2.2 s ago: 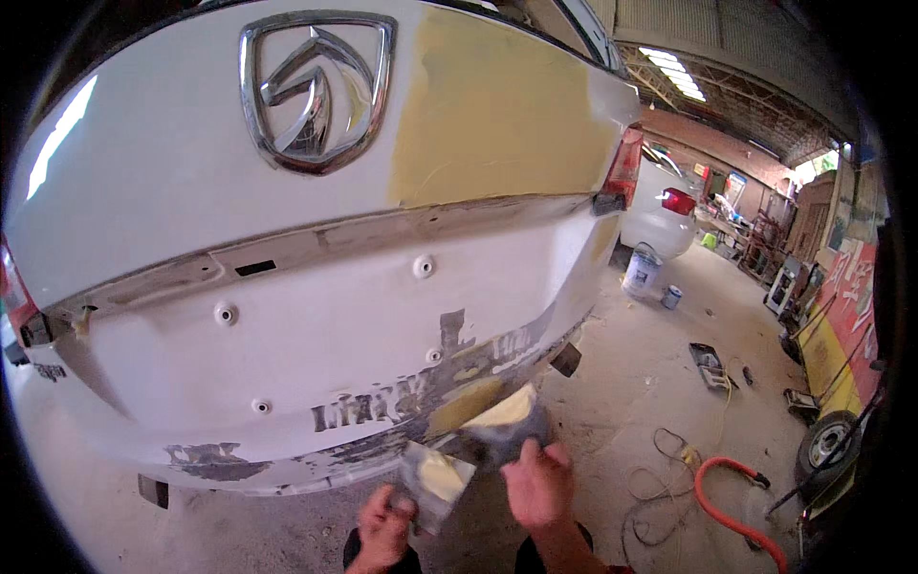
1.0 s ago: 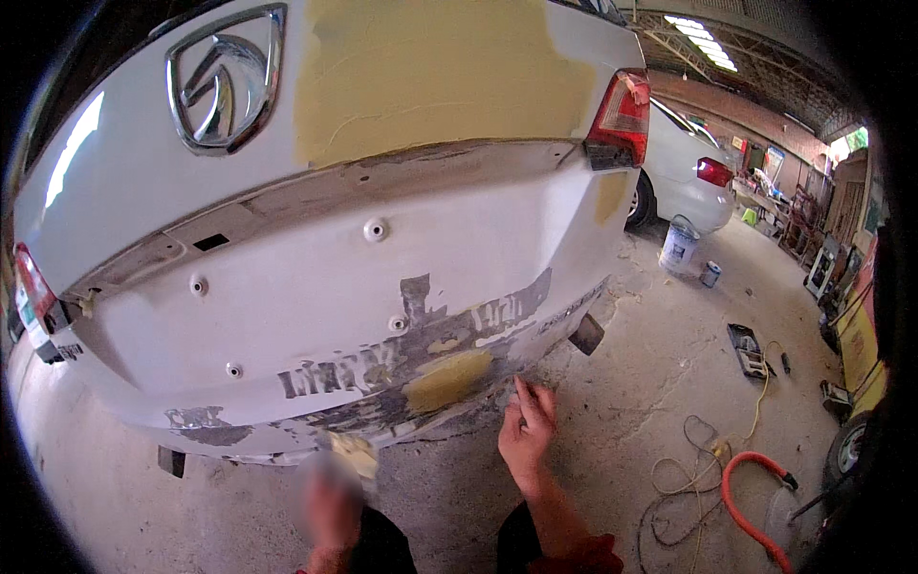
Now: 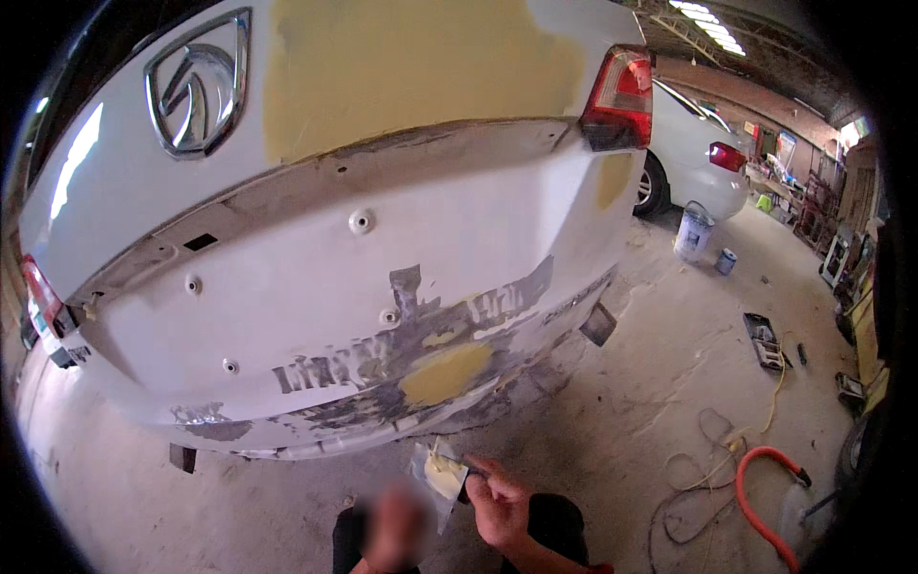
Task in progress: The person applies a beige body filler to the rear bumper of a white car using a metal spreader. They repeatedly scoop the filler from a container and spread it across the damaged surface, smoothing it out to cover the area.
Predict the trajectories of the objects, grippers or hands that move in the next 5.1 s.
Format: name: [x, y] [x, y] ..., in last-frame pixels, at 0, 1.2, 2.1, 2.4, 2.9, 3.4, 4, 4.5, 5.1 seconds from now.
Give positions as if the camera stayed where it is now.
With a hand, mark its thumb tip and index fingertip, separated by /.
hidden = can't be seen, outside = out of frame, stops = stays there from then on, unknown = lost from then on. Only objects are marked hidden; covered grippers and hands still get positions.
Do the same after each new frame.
square metal putty plate: [435, 479] [409, 508] [418, 510] [424, 510] [441, 509] [437, 515] [413, 489] [439, 491] [319, 447]
dark metal filler spreader: [465, 479] [479, 401] [488, 358] [481, 364] [449, 409] [451, 411] [479, 467] [485, 472] [495, 481]
left hand: [425, 514]/[422, 499] [388, 526]/[380, 509] [377, 522]/[382, 507] [387, 524]/[391, 513] [410, 527]/[407, 531] [408, 532]/[403, 538] [394, 531]/[395, 515] [421, 526]/[431, 520] [331, 482]/[317, 462]
right hand: [472, 477]/[469, 485] [465, 397]/[491, 351] [516, 342]/[518, 339] [507, 348]/[510, 344] [466, 394]/[467, 391] [470, 393]/[468, 394] [500, 442]/[493, 438] [447, 495]/[423, 496] [518, 461]/[500, 453]

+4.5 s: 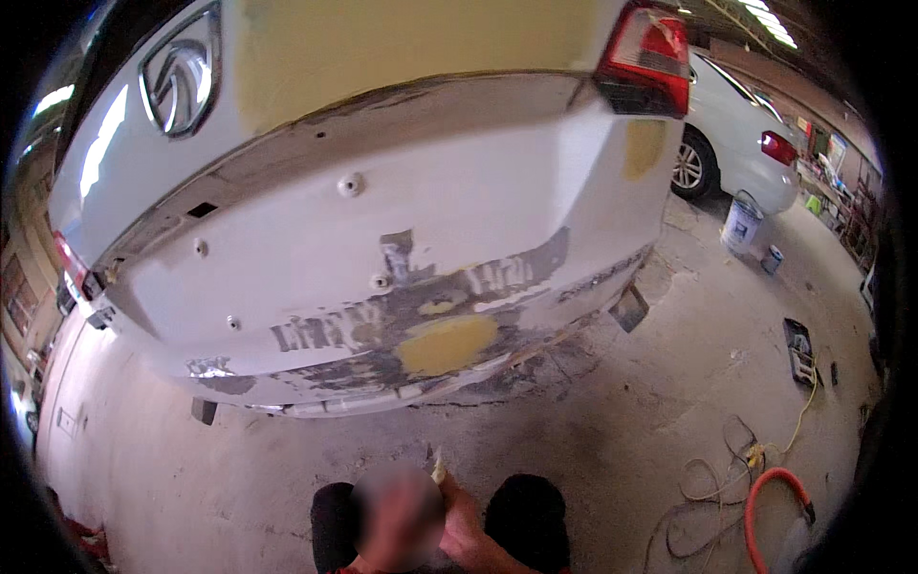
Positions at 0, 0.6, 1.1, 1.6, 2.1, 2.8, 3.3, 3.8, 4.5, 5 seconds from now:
square metal putty plate: [433, 465] [316, 407] [287, 328] [302, 330] [308, 332] [311, 330] [316, 332] [318, 329] [324, 329] [328, 331]
dark metal filler spreader: [483, 452] [487, 463] [568, 302] [556, 279] [556, 276] [579, 268] [567, 285] [537, 266] [558, 292] [557, 249]
left hand: [408, 497]/[420, 493] [322, 442]/[313, 421] [288, 354]/[292, 337] [304, 347]/[310, 337] [306, 346]/[313, 339] [309, 349]/[314, 337] [310, 349]/[317, 340] [313, 347]/[320, 341] stops
right hand: [440, 469]/[416, 468] [514, 445]/[498, 434] [574, 334]/[568, 314] [563, 310]/[545, 288] [559, 308]/[543, 288] [587, 300]/[569, 275] [577, 321]/[553, 294] [536, 304]/[513, 280] [559, 330]/[542, 296] [563, 288]/[559, 245]

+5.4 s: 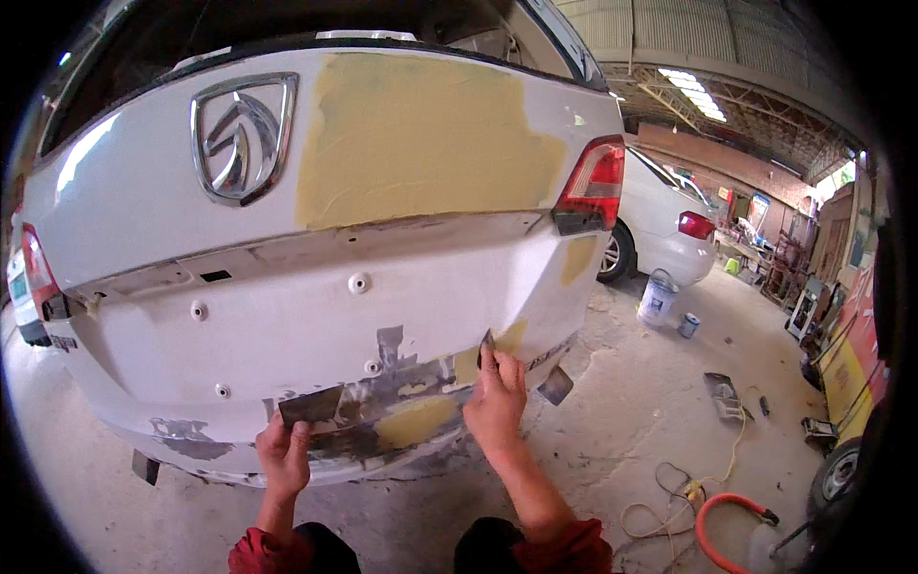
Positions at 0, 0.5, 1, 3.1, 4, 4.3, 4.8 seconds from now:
dark metal filler spreader: [486, 349] [433, 394] [476, 370] [478, 381] [452, 382] [452, 401] [463, 374]
right hand: [484, 380]/[485, 347] [437, 420]/[418, 393] [462, 399]/[443, 386] [480, 412]/[459, 395] [444, 415]/[425, 396] [454, 436]/[431, 416] [461, 404]/[442, 387]

